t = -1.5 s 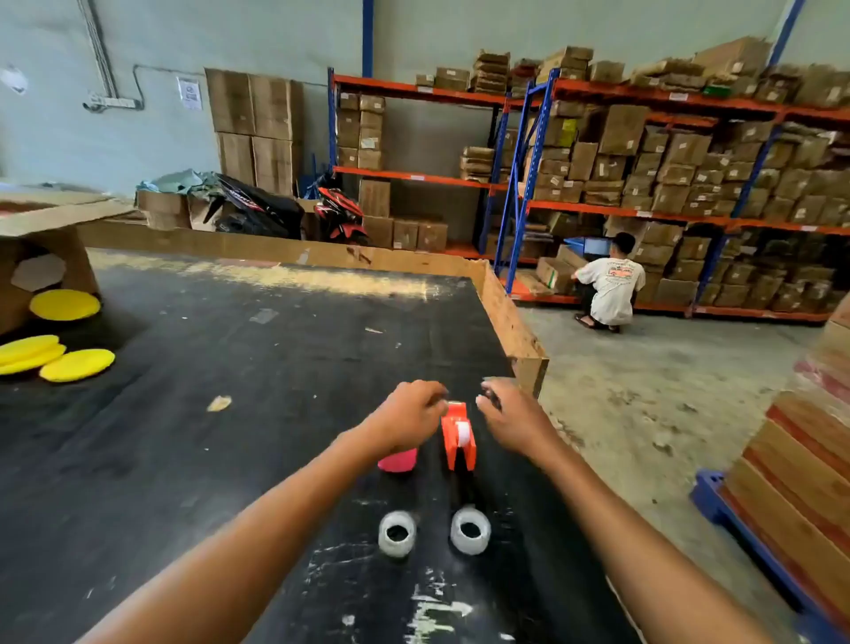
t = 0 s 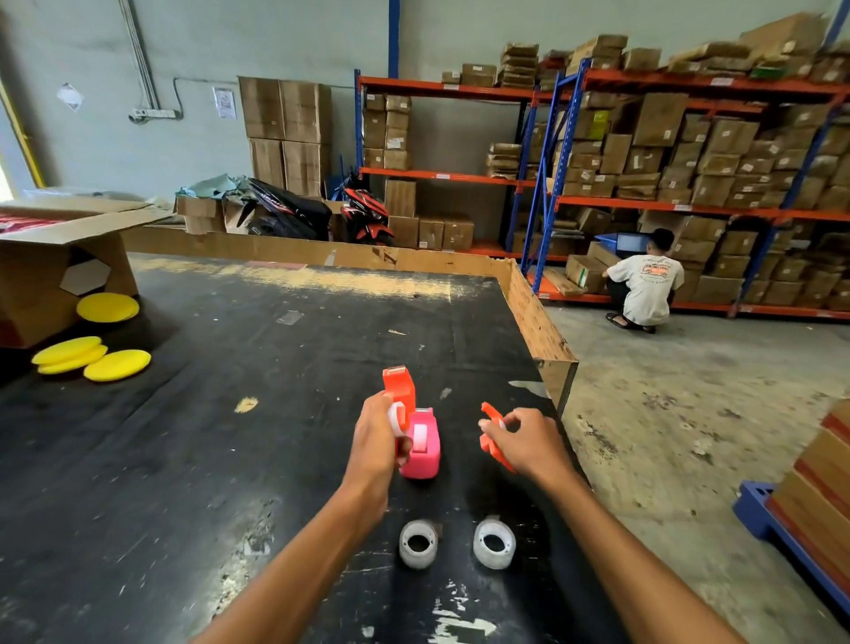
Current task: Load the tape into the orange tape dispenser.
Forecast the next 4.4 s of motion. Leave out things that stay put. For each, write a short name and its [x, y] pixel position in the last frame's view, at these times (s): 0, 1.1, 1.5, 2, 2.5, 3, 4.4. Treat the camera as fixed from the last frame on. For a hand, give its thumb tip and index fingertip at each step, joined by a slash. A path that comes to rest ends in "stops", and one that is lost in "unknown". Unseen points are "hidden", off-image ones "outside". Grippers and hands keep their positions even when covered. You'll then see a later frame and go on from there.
orange tape dispenser body: [400, 396] [440, 452] [429, 460] [409, 465] [392, 467] [383, 455] [416, 439]
orange dispenser side cover: [495, 436] [476, 450] [476, 450] [476, 450] [476, 450] [482, 444] [435, 450]
clear tape roll: [494, 543] [494, 543] [491, 542] [427, 474] [398, 481] [392, 468] [423, 458]
empty white tape core: [397, 418] [544, 551] hidden hidden hidden [550, 557] [550, 557]
left hand: [395, 401]/[407, 411] [435, 440]/[449, 438] [426, 451]/[438, 444] [405, 464]/[424, 459] [391, 452]/[422, 461] [383, 444]/[396, 451] [414, 425]/[432, 428]
right hand: [477, 418]/[493, 438] [533, 563]/[535, 540] [472, 550]/[501, 519] [431, 495]/[429, 457] [410, 496]/[414, 439] [473, 453]/[485, 450] [433, 460]/[437, 418]

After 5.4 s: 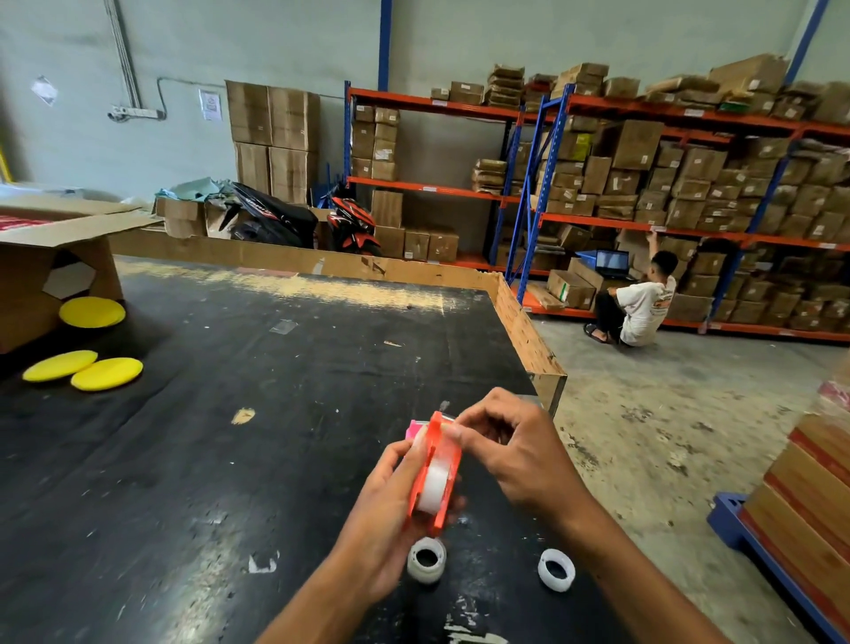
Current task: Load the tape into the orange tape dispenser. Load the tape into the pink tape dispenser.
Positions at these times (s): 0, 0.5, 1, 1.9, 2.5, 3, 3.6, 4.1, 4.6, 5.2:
orange tape dispenser body: [433, 469] [450, 482] [445, 478] [512, 429] [511, 442] [485, 452] stops
orange dispenser side cover: [449, 483] [462, 490] [456, 488] [519, 442] [513, 457] [503, 463] stops
clear tape roll: [433, 485] [437, 495] [434, 489] [503, 433] [497, 452] stops
empty white tape core: [426, 447] [426, 447] [426, 447] [426, 447] [426, 447] [419, 450] [412, 453] [410, 446] [430, 436] [450, 457]
small clear plastic spindle: hidden hidden hidden hidden hidden hidden hidden hidden [421, 436] [440, 460]
left hand: [436, 438]/[448, 450] [445, 448]/[456, 460] [442, 443]/[455, 464] [492, 423]/[519, 440] [483, 461]/[497, 474] [429, 440]/[438, 429] [429, 484]/[414, 467] [429, 482]/[405, 466] [420, 431]/[430, 434] [441, 451]/[459, 454]
right hand: [444, 429]/[449, 434] [460, 405]/[463, 418] [467, 414]/[454, 427] [512, 429]/[505, 431] [505, 448]/[495, 453] [465, 421]/[458, 416] [410, 465]/[409, 461] [414, 454]/[417, 452] [420, 455]/[423, 423] [436, 469]/[448, 414]

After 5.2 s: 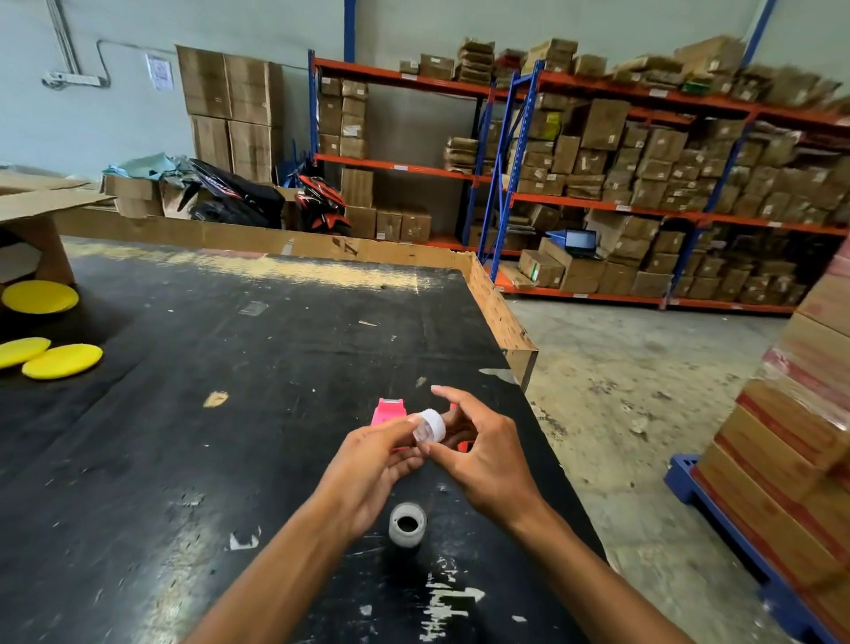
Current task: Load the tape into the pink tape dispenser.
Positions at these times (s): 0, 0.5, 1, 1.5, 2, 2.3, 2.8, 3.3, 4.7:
clear tape roll: [406, 524] [406, 524] [406, 524] [403, 521] [387, 460] [401, 460] [406, 462] [401, 450] [389, 422]
empty white tape core: [429, 426] [447, 460] [459, 532] [463, 536] stops
small clear plastic spindle: [420, 430] [436, 465] [402, 467] [366, 477] [370, 466] [385, 463] [401, 463] [400, 451] hidden
left hand: [420, 422]/[438, 424] [432, 455]/[446, 461] [394, 462]/[402, 458] [361, 479]/[366, 464] [367, 475]/[374, 458] [386, 472]/[391, 452] [397, 465]/[414, 452] [401, 448]/[416, 442] [375, 427]/[386, 418]
right hand: [416, 438]/[426, 386] [444, 476]/[439, 431] [461, 525]/[446, 509] [378, 526]/[408, 506] [387, 489]/[394, 410] [400, 489]/[407, 405] [404, 483]/[412, 395] [397, 470]/[399, 409] [384, 425]/[388, 418]

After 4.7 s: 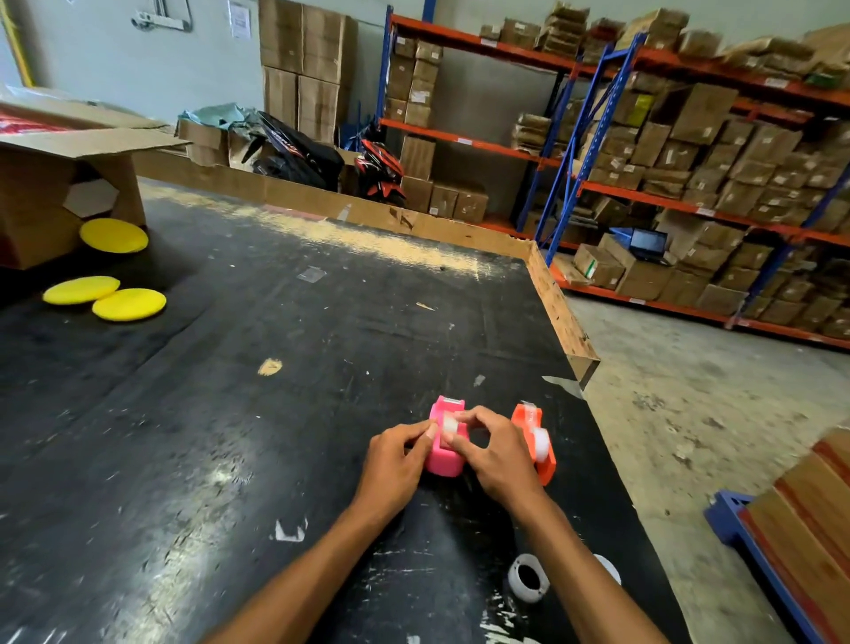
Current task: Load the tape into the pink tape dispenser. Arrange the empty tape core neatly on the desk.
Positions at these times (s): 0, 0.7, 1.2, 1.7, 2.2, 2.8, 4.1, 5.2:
clear tape roll: [450, 426] [450, 429] [449, 428] [449, 429] [449, 430] [448, 431] [475, 433] [467, 434]
empty white tape core: [607, 571] [607, 571] [607, 571] [607, 571] [607, 571] [607, 571] [607, 571] [478, 494]
empty white tape core: [527, 578] [527, 578] [527, 578] [527, 578] [527, 578] [527, 578] [527, 578] [404, 474]
pink tape dispenser: [445, 441] [445, 441] [445, 441] [445, 441] [445, 441] [445, 441] [476, 443] [464, 443]
left hand: [434, 429]/[446, 422] [441, 433]/[441, 418] [446, 436]/[439, 418] [446, 434]/[438, 419] [448, 435]/[439, 418] [439, 433]/[437, 416] [463, 444]/[468, 438] [419, 489]/[408, 473]
right hand: [445, 429]/[448, 421] [457, 410]/[448, 424] [444, 402]/[448, 407] [442, 393]/[447, 401] [442, 386]/[447, 403] [465, 385]/[468, 400] [527, 454]/[521, 462] [461, 500]/[474, 495]

